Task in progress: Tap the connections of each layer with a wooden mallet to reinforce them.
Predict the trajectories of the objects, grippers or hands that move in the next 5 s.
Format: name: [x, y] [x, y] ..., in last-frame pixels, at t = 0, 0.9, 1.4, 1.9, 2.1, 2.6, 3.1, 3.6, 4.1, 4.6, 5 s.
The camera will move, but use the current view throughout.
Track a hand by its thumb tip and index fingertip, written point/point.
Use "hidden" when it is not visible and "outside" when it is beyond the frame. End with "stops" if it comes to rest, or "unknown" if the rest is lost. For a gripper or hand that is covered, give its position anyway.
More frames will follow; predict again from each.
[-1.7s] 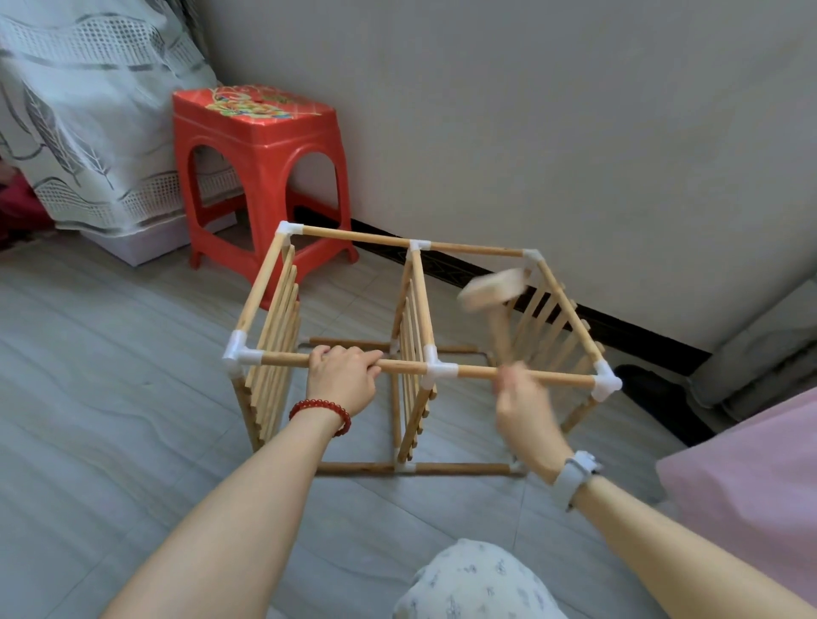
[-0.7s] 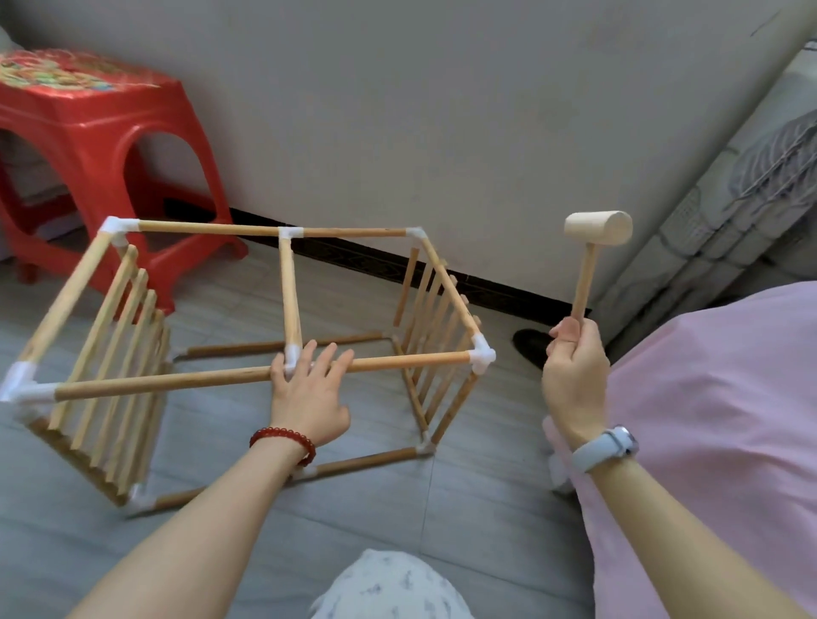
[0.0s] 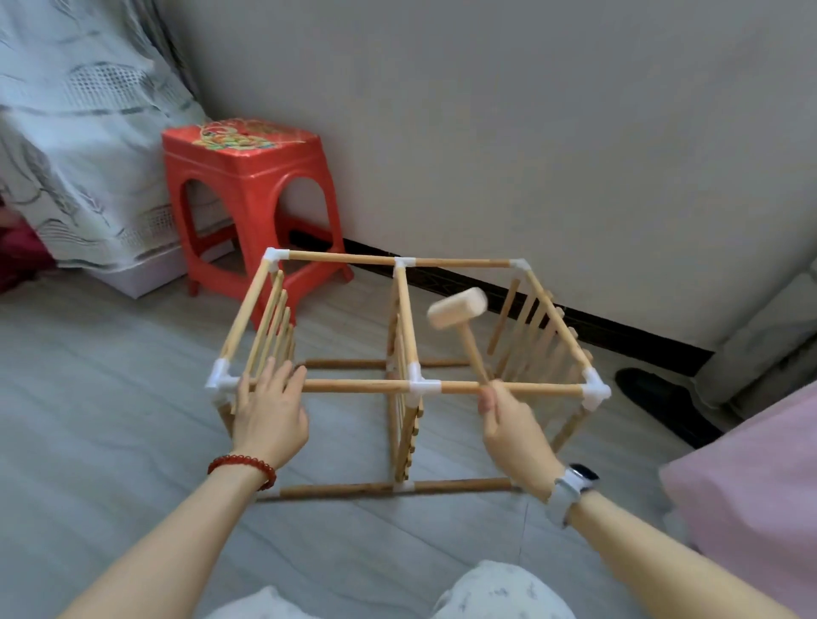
small wooden mallet: [462, 323] [205, 355] [180, 291] [265, 173] [267, 206] [426, 130] [398, 258] [390, 274] [353, 204] [389, 137] [413, 145]
three-tier wooden slatted rack: [406, 370] [340, 371] [328, 366] [332, 342] [339, 326] [358, 315] [380, 330] [373, 346] [285, 272] [312, 292] [303, 321]
left hand: [300, 397]/[302, 359] [203, 417]/[208, 387] [173, 411]/[183, 393] [235, 297]/[230, 283] [250, 319]/[240, 280] [260, 316]/[233, 282] [246, 333]/[238, 321] [238, 358]/[241, 357] [182, 156]/[174, 152] [292, 235]/[300, 224] [337, 232]/[344, 242]
right hand: [473, 385]/[476, 413] [250, 371]/[256, 396] [226, 348]/[232, 382] [293, 211]/[294, 223] [290, 247]/[297, 254] [412, 203]/[409, 215] [415, 287]/[411, 305] [400, 312]/[397, 331] [372, 242]/[358, 262] [412, 218]/[392, 238] [433, 214]/[412, 236]

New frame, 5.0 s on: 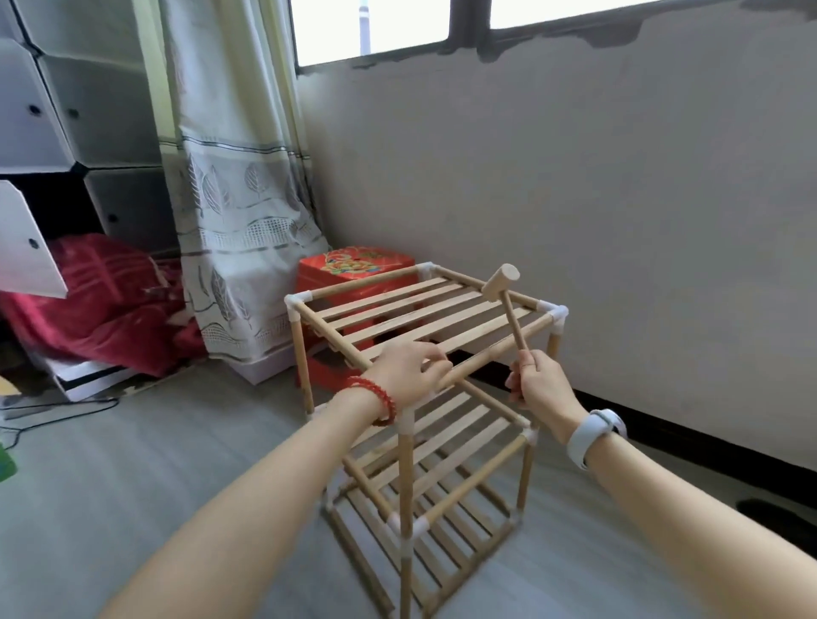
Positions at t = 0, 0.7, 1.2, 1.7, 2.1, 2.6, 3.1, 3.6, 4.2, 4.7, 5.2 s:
small wooden mallet: [504, 295] [559, 321] [603, 339] [574, 373] [615, 283] [449, 308] [315, 269] [433, 227] [554, 407] [591, 478] [562, 491]
three-tier wooden slatted rack: [428, 434] [417, 443] [432, 447] [425, 459] [418, 457] [408, 469] [354, 451] [351, 427] [358, 444] [390, 482] [374, 480]
left hand: [446, 361]/[449, 366] [503, 381]/[481, 365] [504, 381]/[506, 369] [495, 385]/[505, 363] [496, 381]/[500, 356] [382, 398]/[390, 372] [299, 400]/[297, 389] [309, 324]/[309, 326] [474, 418]/[473, 411] [518, 497]/[512, 489] [492, 495]/[485, 496]
right hand: [520, 345]/[503, 362] [595, 375]/[587, 385] [660, 402]/[651, 416] [646, 409]/[638, 441] [642, 383]/[630, 413] [493, 356]/[488, 387] [347, 319]/[345, 344] [445, 289]/[426, 311] [578, 469]/[560, 470] [591, 499]/[593, 488] [558, 458]/[565, 472]

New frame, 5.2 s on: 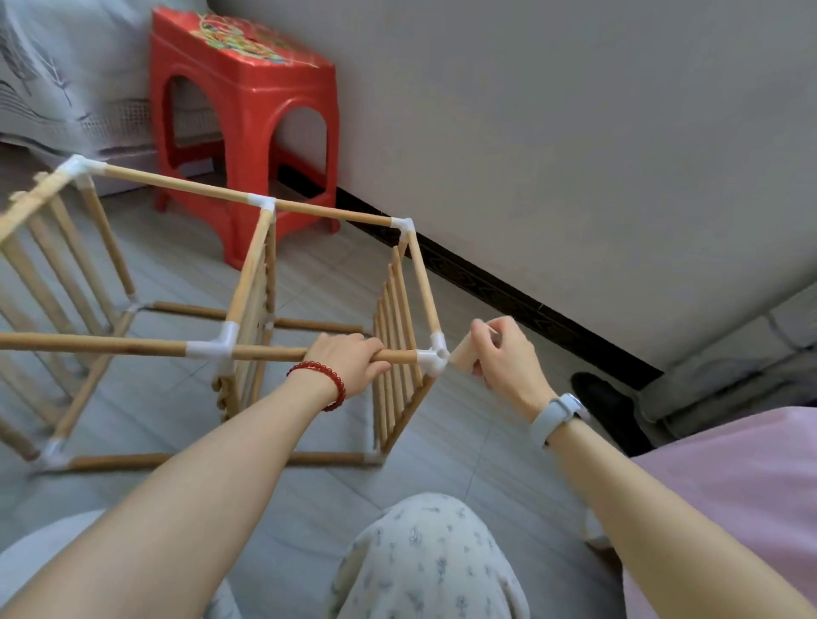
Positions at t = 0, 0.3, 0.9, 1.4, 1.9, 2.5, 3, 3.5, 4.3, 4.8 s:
small wooden mallet: [468, 352] [457, 334] [456, 345] [512, 285] [472, 361] [479, 373] [448, 330] [499, 294] [442, 321] [517, 311]
left hand: [392, 352]/[382, 353] [386, 351]/[378, 347] [386, 353]/[383, 344] [385, 357]/[381, 356] [383, 358]/[382, 355] [381, 354]/[381, 349] [381, 353]/[381, 349] [382, 350]/[382, 343] [436, 322]/[437, 303] [390, 367]/[405, 333]
right hand: [473, 320]/[475, 334] [451, 317]/[466, 318] [451, 326]/[466, 325] [506, 271]/[517, 276] [458, 351]/[468, 353] [470, 367]/[475, 362] [449, 332]/[452, 341] [499, 311]/[490, 318] [482, 373]/[479, 374] [539, 383]/[531, 387]

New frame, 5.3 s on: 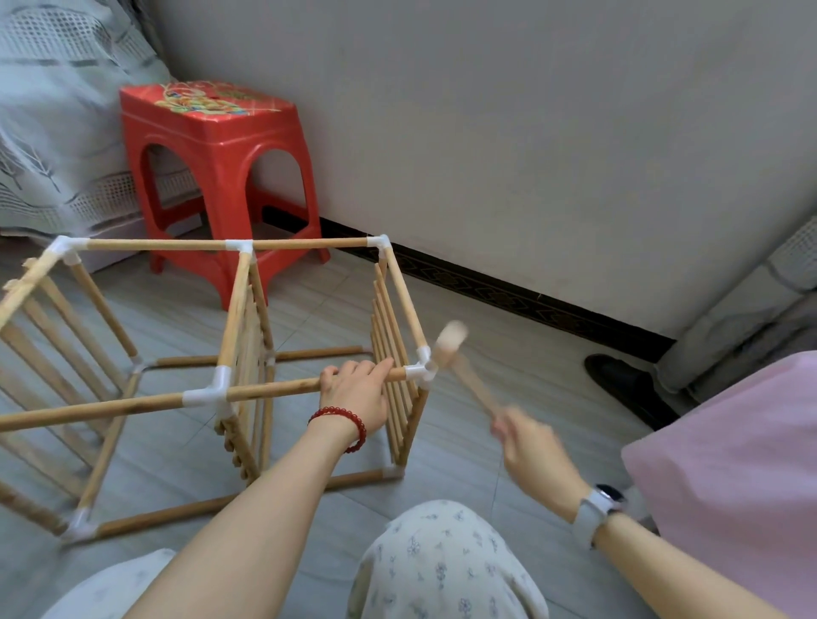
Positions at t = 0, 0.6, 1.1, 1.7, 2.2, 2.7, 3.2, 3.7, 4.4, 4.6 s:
small wooden mallet: [454, 356] [489, 264] [333, 5] outside outside outside [130, 77] [311, 19] outside outside
three-tier wooden slatted rack: [243, 370] [240, 340] [178, 296] [95, 307] [20, 382] outside outside [58, 343] [61, 369] [40, 346]
left hand: [384, 383]/[392, 350] [377, 300]/[375, 297] [221, 172]/[229, 186] outside outside outside outside [102, 293]/[94, 228] outside outside
right hand: [500, 409]/[498, 419] [492, 326]/[476, 336] [332, 126]/[312, 151] [6, 68]/outside outside outside [232, 159]/[235, 205] [347, 164]/[341, 192] outside [40, 121]/[35, 168]

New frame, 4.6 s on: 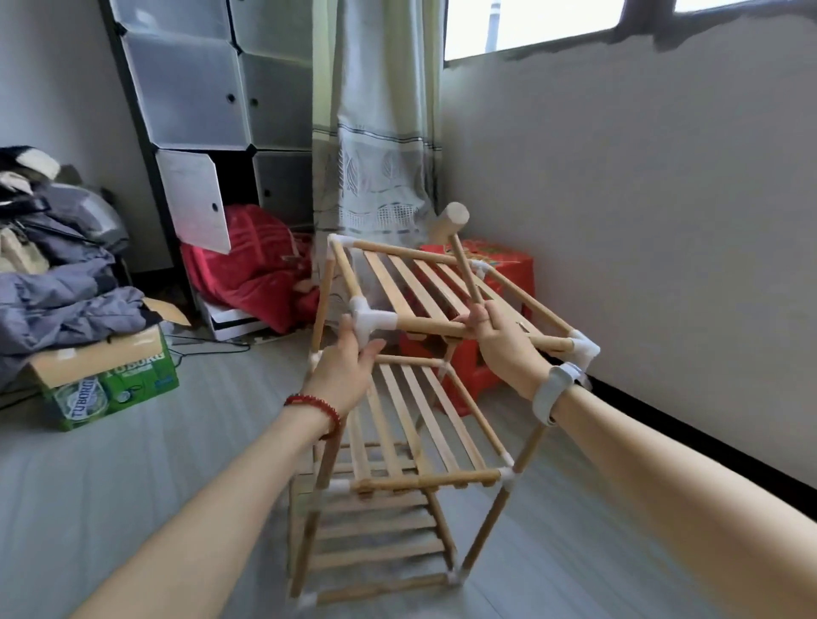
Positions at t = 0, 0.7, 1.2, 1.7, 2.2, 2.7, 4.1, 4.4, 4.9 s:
small wooden mallet: [452, 236] [811, 467] [777, 464] outside [798, 475] [798, 461] [787, 442] [781, 453] outside
three-tier wooden slatted rack: [415, 415] [567, 444] [565, 442] [558, 437] [576, 438] [609, 457] [595, 472] stops
left hand: [378, 335]/[358, 314] [754, 550]/[722, 520] [700, 562]/[671, 552] [729, 509]/[731, 465] [710, 516]/[719, 470] [720, 484]/[702, 479] [721, 488]/[710, 485] [720, 489]/[710, 486] [720, 486]/[716, 488]
right hand: [472, 302]/[461, 323] outside/[803, 546] [814, 524]/[794, 539] outside [803, 524]/[784, 530] [814, 511]/[786, 516] outside outside outside

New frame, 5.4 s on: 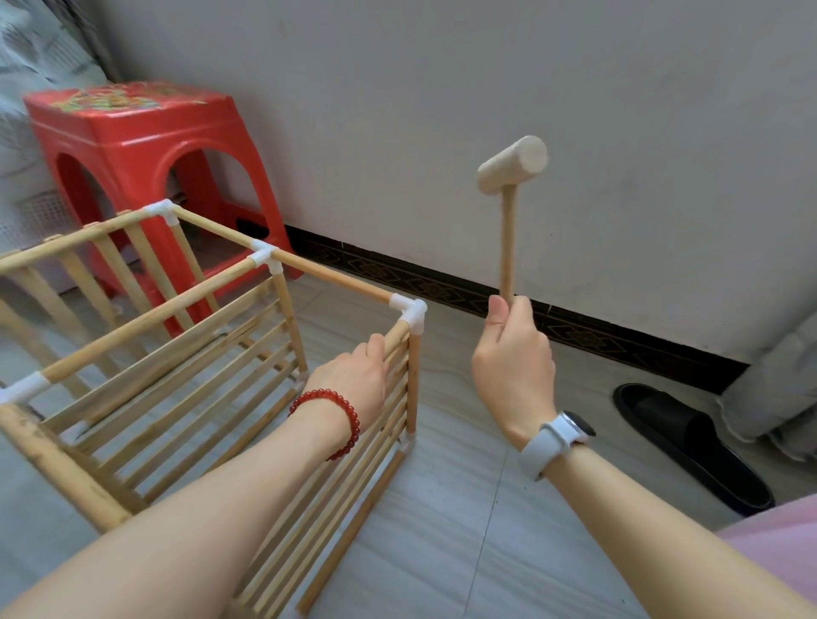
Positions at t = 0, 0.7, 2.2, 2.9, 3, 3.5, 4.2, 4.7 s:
small wooden mallet: [509, 186] [436, 270] [242, 180] outside outside outside [120, 271] [181, 276]
three-tier wooden slatted rack: [204, 396] [182, 391] [97, 375] [53, 379] [45, 383] [3, 385] [223, 396] [196, 358]
left hand: [385, 353]/[378, 354] [380, 381]/[376, 375] [77, 350]/[84, 302] outside outside outside [93, 396]/[75, 393] [180, 430]/[205, 423]
right hand: [487, 305]/[485, 331] [460, 332]/[450, 366] [253, 276]/[266, 304] outside outside [16, 308]/[15, 351] [171, 319]/[165, 359] [220, 368]/[216, 397]

